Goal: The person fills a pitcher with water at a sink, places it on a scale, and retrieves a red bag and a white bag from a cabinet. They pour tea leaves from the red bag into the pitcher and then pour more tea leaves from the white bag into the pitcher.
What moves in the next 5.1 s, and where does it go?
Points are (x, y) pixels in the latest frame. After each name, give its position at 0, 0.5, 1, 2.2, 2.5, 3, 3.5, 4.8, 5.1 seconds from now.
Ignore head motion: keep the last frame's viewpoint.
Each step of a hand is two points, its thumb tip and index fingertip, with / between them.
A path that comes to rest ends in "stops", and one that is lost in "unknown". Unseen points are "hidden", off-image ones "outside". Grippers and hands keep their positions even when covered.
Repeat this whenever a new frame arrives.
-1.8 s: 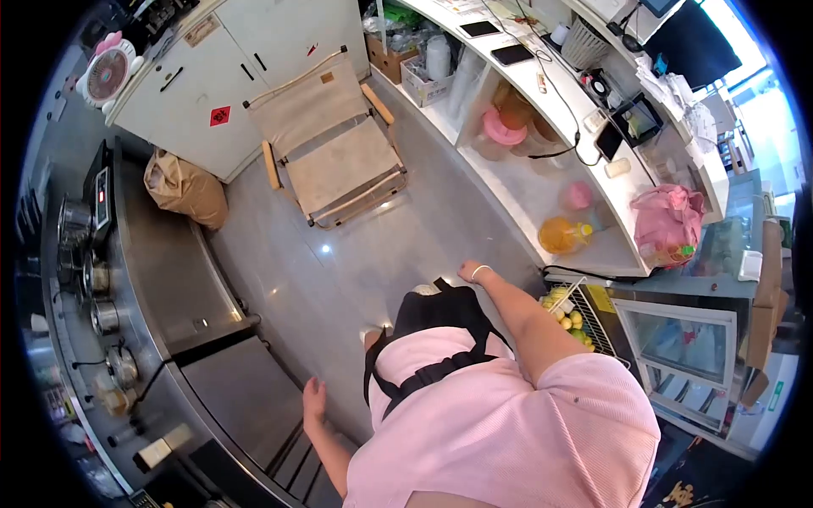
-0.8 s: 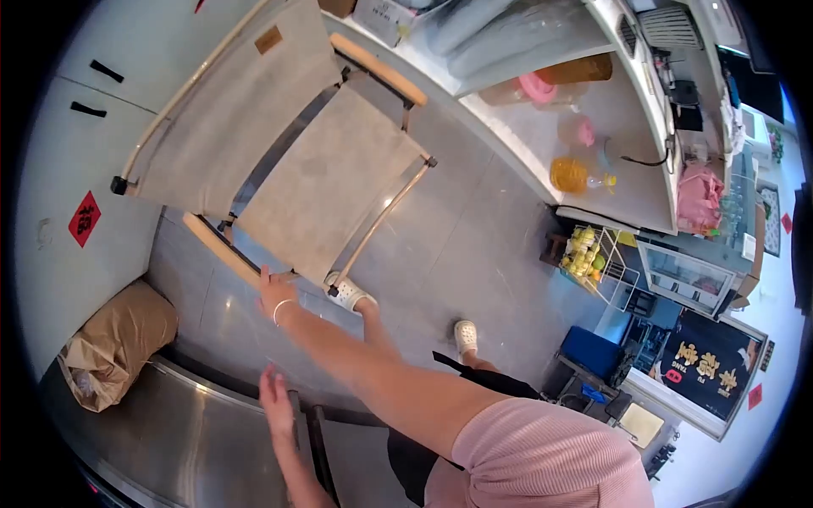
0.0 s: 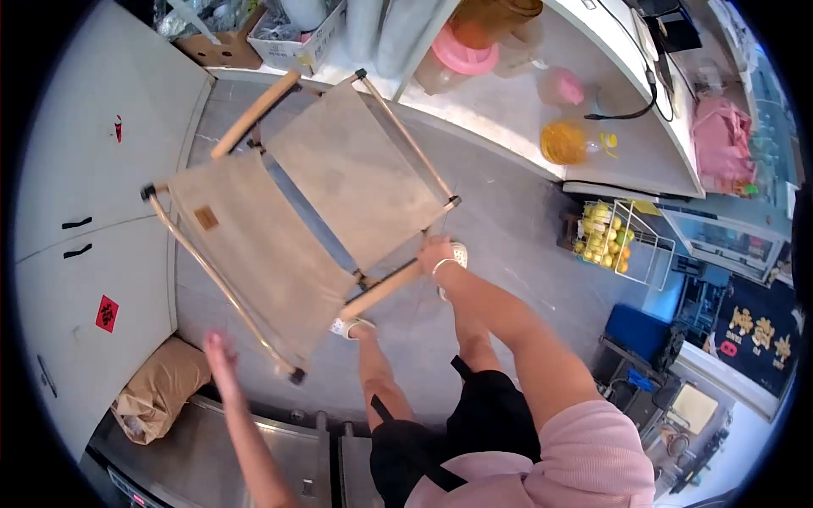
beige folding chair: (309, 218) (361, 228) (365, 241) (365, 241) (365, 241) (365, 241) (365, 241) hidden hidden
amber lidded pitcher: (489, 18) (489, 18) (516, 39) (560, 298) (565, 296) (591, 231) outside outside outside
large translucent pitcher: (445, 69) (445, 69) (445, 69) (439, 75) (459, 93) (518, 343) outside outside outside
round pink lid: (464, 53) (464, 53) (464, 53) (464, 48) (470, 57) (552, 418) outside outside outside
left hand: (213, 338)/(210, 328) (398, 328)/(362, 331) (443, 243)/(411, 220) (472, 80)/(457, 83) (479, 91)/(470, 90) (541, 481)/(504, 451) outside outside outside
right hand: (426, 261)/(425, 256) (503, 107)/(502, 101) (543, 40)/(536, 41) (582, 311)/(572, 308) (589, 309)/(578, 307) (621, 267)/(620, 245) outside outside outside

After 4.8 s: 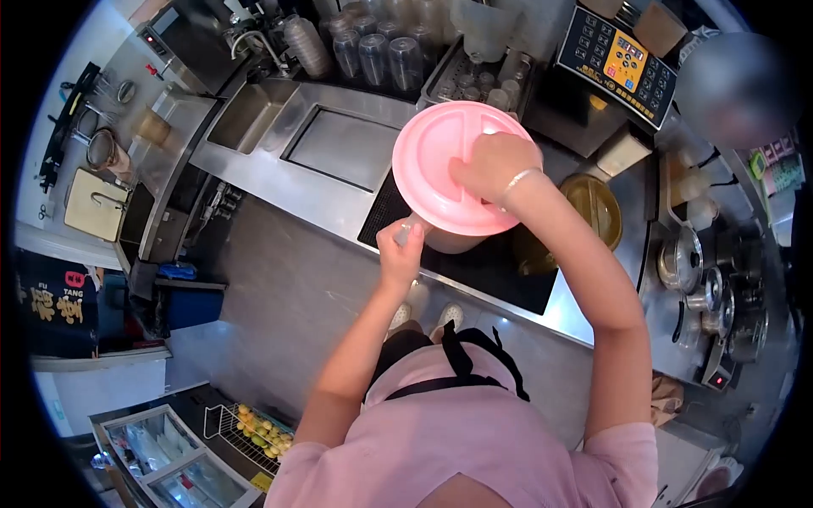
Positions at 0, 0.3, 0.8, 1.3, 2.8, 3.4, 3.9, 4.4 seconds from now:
large translucent pitcher: (455, 216) (454, 177) (391, 230) (338, 223) (180, 64) (212, 59) (197, 78) (180, 100)
round pink lid: (465, 168) (582, 102) (601, 304) (591, 298) stops
left hand: (421, 224)/(425, 232) (417, 230)/(421, 236) (276, 286)/(321, 271) (229, 274)/(279, 260) (183, 84)/(185, 97) (191, 88)/(200, 97) (182, 105)/(185, 107) (179, 111)/(184, 116)
right hand: (460, 156)/(492, 167) (631, 106)/(633, 124) (607, 297)/(609, 312) (517, 342)/(520, 343) (277, 66)/(286, 56) (284, 68)/(280, 69) (256, 86)/(259, 90) (212, 99)/(218, 93)

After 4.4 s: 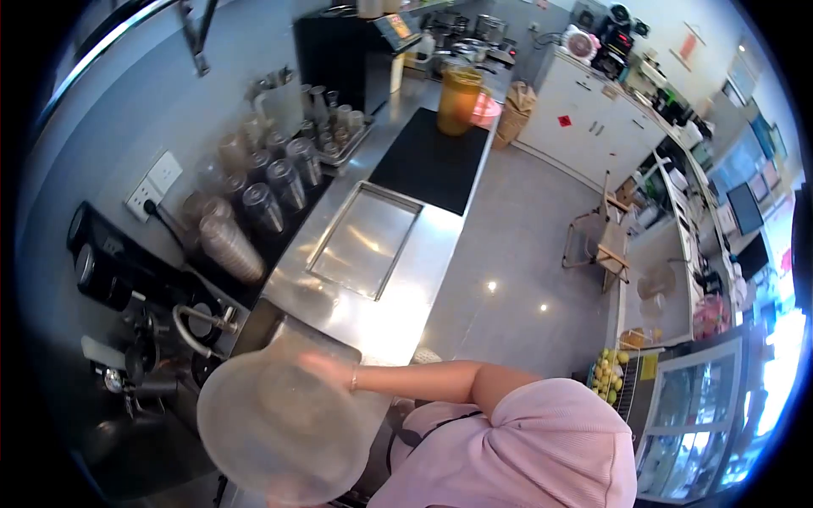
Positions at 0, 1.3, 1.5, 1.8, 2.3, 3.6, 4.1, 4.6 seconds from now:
large translucent pitcher: (292, 419) (315, 357) (380, 221) (421, 119) (428, 122) (469, 62) (410, 114) (419, 121)
white digital scale: hidden hidden hidden hidden hidden (503, 95) (449, 168) (447, 169)
left hand: (270, 489)/(280, 481) (322, 446)/(332, 426) (439, 263)/(435, 261) (453, 115)/(456, 129) (468, 129)/(464, 134) (533, 82)/(521, 97) (460, 125)/(458, 134) (466, 126)/(448, 138)
right hand: (295, 363)/(275, 367) (549, 253)/(529, 257) (550, 216)/(533, 220) (579, 191)/(569, 192) (507, 31)/(502, 29) (521, 81)/(519, 78) (475, 165)/(463, 159) (475, 165)/(465, 158)

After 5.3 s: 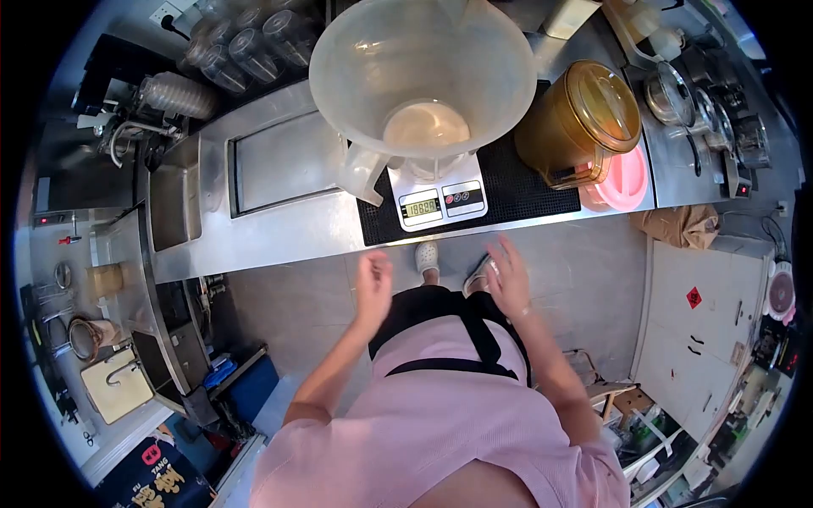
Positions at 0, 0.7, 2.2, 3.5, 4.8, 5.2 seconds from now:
white cabinet door with red diamond sticker: (692, 296) (692, 296) (687, 297) (691, 278) (698, 288) (693, 272)
red foil bag: hidden hidden (706, 325) (683, 281) (722, 298) (720, 293)
left hand: (388, 262)/(385, 257) (543, 291)/(539, 284) (705, 348)/(700, 345) (702, 329)/(699, 315) (709, 316)/(710, 314) (706, 310)/(705, 308)
right hand: (491, 267)/(493, 248) (559, 375)/(557, 374) (688, 346)/(689, 348) (679, 289)/(683, 296) (713, 331)/(711, 329) (705, 301)/(700, 303)

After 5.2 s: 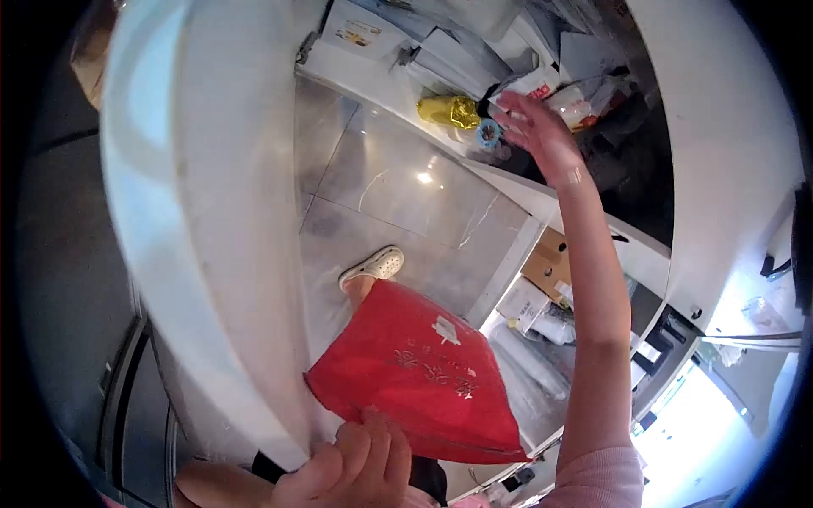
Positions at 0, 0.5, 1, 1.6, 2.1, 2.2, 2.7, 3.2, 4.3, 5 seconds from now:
white cabinet door with red diamond sticker: (222, 229) (235, 227) (266, 230) (222, 243) (190, 228) (181, 223) (156, 225) (198, 160) (202, 189) (202, 189)
white cabinet door with small red mark: (610, 241) (582, 229) (567, 286) (578, 238) (575, 215) (573, 213) (567, 224) (555, 305) (566, 305) (566, 305)
red foil bag: (417, 375) (429, 352) (435, 361) (331, 339) (313, 357) (313, 360) (295, 385) (278, 382) (493, 299) (519, 225)
left hand: (378, 455)/(380, 430) (361, 446)/(366, 421) (373, 462)/(369, 426) (336, 454)/(345, 421) (286, 466)/(306, 432) (271, 470)/(292, 436) (245, 462)/(252, 437) (230, 456)/(239, 433) (501, 341)/(505, 334) (513, 221)/(534, 212)
right hand: (521, 101)/(507, 107) (556, 211)/(566, 204) (520, 291)/(524, 287) (554, 230)/(558, 225) (551, 199)/(562, 203) (549, 193)/(563, 198) (557, 217)/(564, 207) (506, 324)/(520, 313) (517, 342)/(533, 320) (527, 240)/(526, 236)

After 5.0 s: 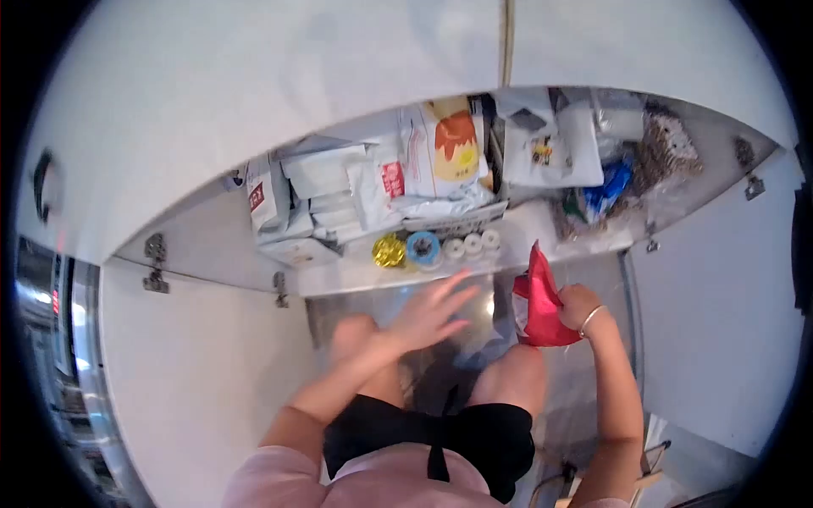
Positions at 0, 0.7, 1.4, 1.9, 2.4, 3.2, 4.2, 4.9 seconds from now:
silvery white pouch: hidden (209, 178) (209, 178) (244, 160) (224, 165) (245, 183) (236, 219) (268, 205)
left hand: (461, 322)/(474, 290) (311, 321)/(293, 300) (274, 149)/(245, 131) (222, 141)/(202, 120) (208, 167)/(191, 152) (238, 198)/(216, 165) (210, 198)/(214, 177) (230, 144)/(210, 134)
right hand: (563, 310)/(563, 306) (551, 309)/(570, 286) (516, 327)/(534, 301) (478, 338)/(490, 309) (464, 339)/(473, 312) (446, 333)/(452, 306) (227, 199)/(246, 193) (271, 193)/(274, 195)

